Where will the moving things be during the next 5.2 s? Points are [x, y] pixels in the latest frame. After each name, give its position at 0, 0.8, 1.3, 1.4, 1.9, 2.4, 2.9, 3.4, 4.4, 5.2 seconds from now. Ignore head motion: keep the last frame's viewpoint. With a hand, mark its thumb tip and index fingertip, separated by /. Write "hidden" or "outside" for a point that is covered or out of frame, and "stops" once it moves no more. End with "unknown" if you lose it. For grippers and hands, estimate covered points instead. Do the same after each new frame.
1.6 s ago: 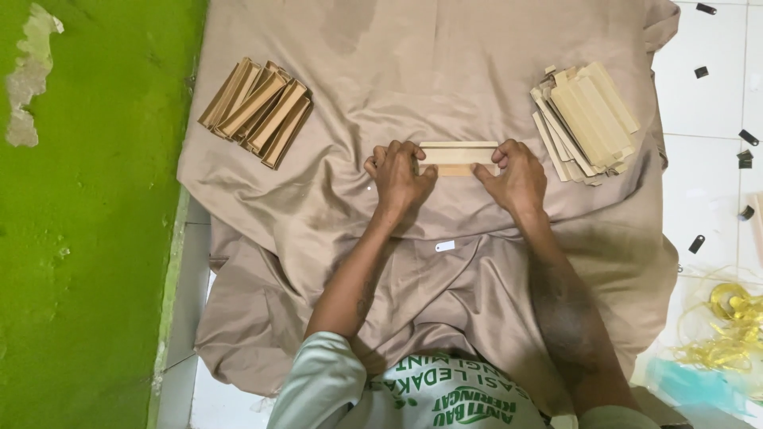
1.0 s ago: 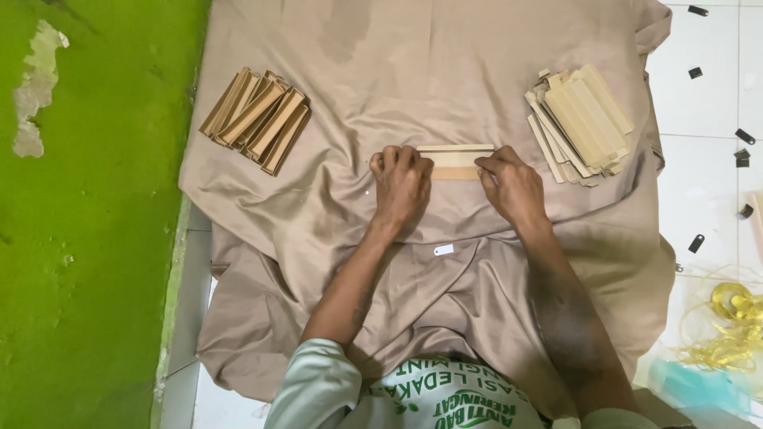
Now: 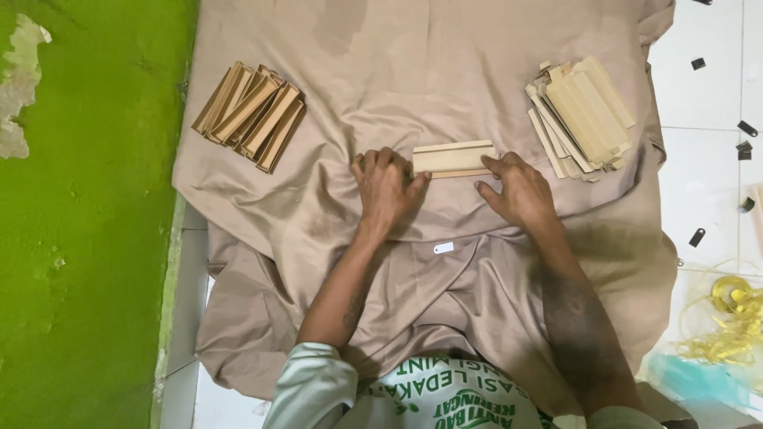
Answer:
tan cardboard box blank: [453, 158] [452, 160] [457, 164] [458, 165] [463, 179] [462, 180] [464, 184] [462, 186] [440, 150] [448, 158]
left hand: [422, 177]/[408, 167] [427, 188]/[444, 168] [444, 200]/[455, 172] [446, 200]/[456, 163] [452, 181]/[447, 141] [450, 187]/[449, 144] [455, 191]/[453, 154] [454, 191]/[458, 143] [436, 194]/[436, 143] [413, 152]/[411, 133]
right hand: [479, 187]/[483, 159] [459, 207]/[466, 180] [464, 197]/[468, 175] [465, 196]/[464, 164] [465, 166]/[473, 132] [459, 167]/[467, 141] [461, 168]/[466, 127] [461, 176]/[461, 150] [451, 180]/[458, 175] [476, 181]/[461, 170]

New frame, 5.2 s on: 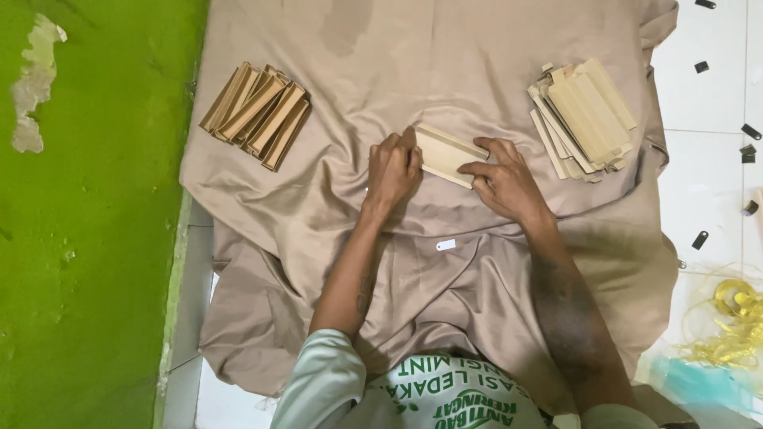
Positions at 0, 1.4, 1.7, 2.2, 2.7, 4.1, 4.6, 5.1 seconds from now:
left hand: [415, 151]/[413, 131] [417, 171]/[425, 162] [424, 181]/[424, 166] [420, 164]/[419, 162] stops
right hand: [477, 179]/[462, 169] [484, 170]/[481, 164] stops

